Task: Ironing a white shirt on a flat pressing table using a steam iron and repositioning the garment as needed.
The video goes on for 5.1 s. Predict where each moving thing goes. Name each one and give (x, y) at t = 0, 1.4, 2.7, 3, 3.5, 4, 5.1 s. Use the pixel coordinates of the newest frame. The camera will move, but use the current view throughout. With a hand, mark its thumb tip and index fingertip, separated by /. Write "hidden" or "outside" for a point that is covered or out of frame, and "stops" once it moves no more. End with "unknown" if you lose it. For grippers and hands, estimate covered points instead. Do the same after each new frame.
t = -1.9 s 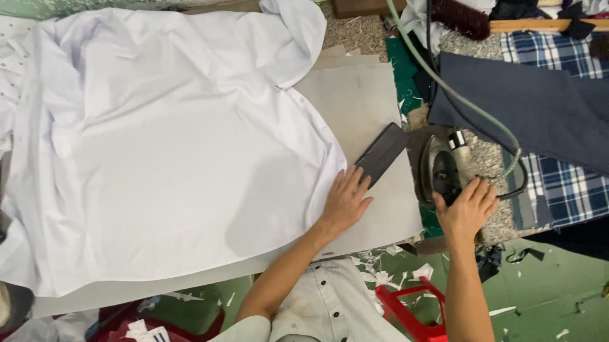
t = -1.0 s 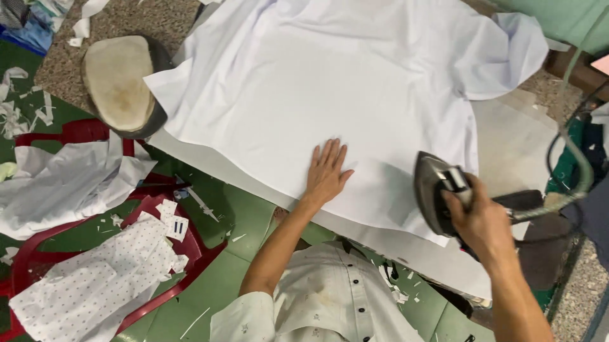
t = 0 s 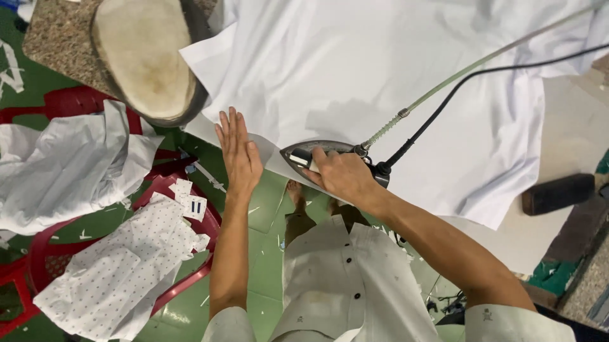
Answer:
steam iron: (328, 167) (356, 75) (429, 173) (387, 168) (307, 139) (327, 150) (327, 103)
left hand: (251, 141)/(241, 113) (280, 111)/(267, 81) (352, 136)/(346, 109) (287, 140)/(276, 113) (269, 143)/(252, 117) (266, 132)/(244, 117) (302, 122)/(278, 92)
right hand: (307, 174)/(320, 158) (345, 57)/(367, 61) (414, 175)/(427, 161) (371, 174)/(380, 156) (285, 142)/(303, 127) (301, 157)/(319, 148) (314, 82)/(336, 88)

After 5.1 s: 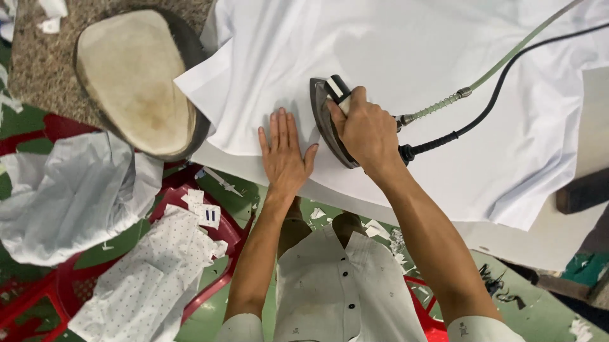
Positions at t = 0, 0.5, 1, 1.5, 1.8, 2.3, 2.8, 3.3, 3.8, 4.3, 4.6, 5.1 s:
steam iron: (344, 123) (483, 140) (492, 157) (445, 196) (461, 200) (475, 245) (597, 284) outside stops
black rectangular pressing block: (585, 192) (585, 192) (585, 192) (585, 192) (585, 192) (585, 192) (585, 192) (585, 192) (600, 170) (403, 164) (552, 204) (582, 232)
left hand: (317, 142)/(290, 113) (331, 156)/(312, 129) (512, 281)/(503, 257) (340, 157)/(319, 132) (337, 157)/(315, 133) (344, 167)/(327, 143) (536, 244)/(550, 230) (520, 233)/(528, 226) (401, 216)/(409, 210) (361, 222)/(367, 215) (330, 218)/(333, 210) (289, 188)/(290, 180)
right hand: (330, 105)/(354, 107) (506, 117)/(522, 127) (491, 156)/(507, 143) (435, 201)/(448, 194) (475, 188)/(485, 197) (481, 241)/(489, 244) outside outside (570, 168)/outside (386, 173)/(395, 156) (522, 209)/(552, 201) (498, 221)/(494, 214)

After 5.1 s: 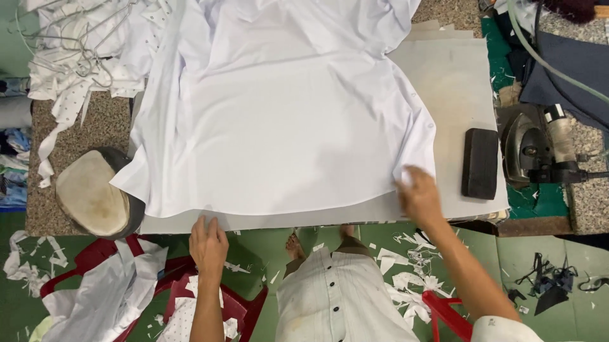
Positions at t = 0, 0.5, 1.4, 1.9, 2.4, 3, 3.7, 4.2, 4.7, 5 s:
white shirt: (281, 100) (282, 104) (295, 131) (284, 125) (299, 128) (282, 125) stops
steam iron: (535, 147) (535, 147) (535, 147) (535, 147) (535, 147) (535, 147) (539, 149) (421, 173) (256, 158) (265, 92)
black rectangular pressing block: (480, 163) (480, 163) (480, 163) (480, 163) (480, 163) (480, 163) (431, 164) (227, 184) (230, 199) (245, 146)
left hand: (216, 226)/(214, 220) (192, 221)/(185, 213) (247, 238)/(244, 229) (272, 155)/(263, 141) (278, 120)/(273, 101) (487, 174)/(472, 142) (436, 187)/(437, 158) (241, 188)/(223, 172) (240, 207)/(227, 190) (254, 154)/(243, 138)
right hand: (403, 186)/(395, 182) (410, 193)/(410, 190) (406, 219)/(405, 209) (345, 163)/(346, 147) (331, 137)/(337, 122) (534, 169)/(587, 159) (543, 137)/(551, 133) (423, 161)/(437, 145) (228, 154)/(249, 143) (252, 80)/(269, 76)

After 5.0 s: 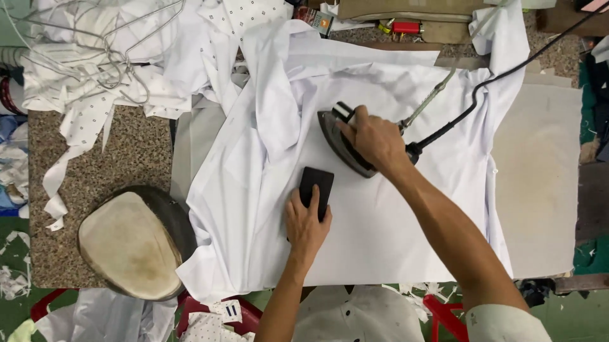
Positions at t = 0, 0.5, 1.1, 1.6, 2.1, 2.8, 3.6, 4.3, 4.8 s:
steam iron: (354, 143) (362, 118) (417, 253) (405, 177) (325, 158) (428, 243) (328, 148) (374, 262) (537, 237)
black rectangular pressing block: (314, 195) (309, 183) (306, 191) (307, 193) (298, 219) (303, 219) (282, 271) (297, 245) (456, 184)
left hand: (326, 206)/(316, 188) (324, 192)/(310, 172) (322, 201)/(308, 181) (321, 203)/(308, 184) (314, 226)/(298, 211) (320, 231)/(303, 211) (298, 281)/(280, 264) (309, 257)/(295, 237) (465, 202)/(466, 177)
right hand: (341, 126)/(360, 122) (347, 93)/(368, 91) (432, 237)/(442, 246) (413, 152)/(424, 162) (308, 138)/(324, 141) (448, 233)/(458, 241) (312, 125)/(331, 128) (365, 274)/(379, 262) (589, 240)/(591, 235)

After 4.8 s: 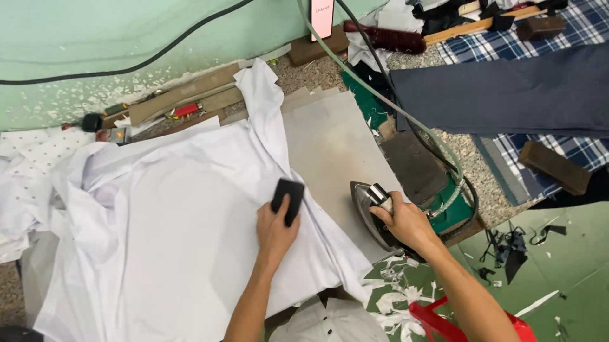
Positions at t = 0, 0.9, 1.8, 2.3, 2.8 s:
white shirt: (186, 233) (186, 233) (171, 245) outside outside
steam iron: (383, 217) (361, 178) (361, 169) stops
black rectangular pressing block: (285, 204) (340, 133) stops
oval beige pressing pad: outside outside outside outside (139, 319)
left hand: (298, 216)/(287, 195) (186, 274)/(177, 265) outside outside outside
right hand: (371, 209)/(388, 201) (339, 186)/(333, 169) (155, 150)/(142, 148) outside/(342, 337) outside

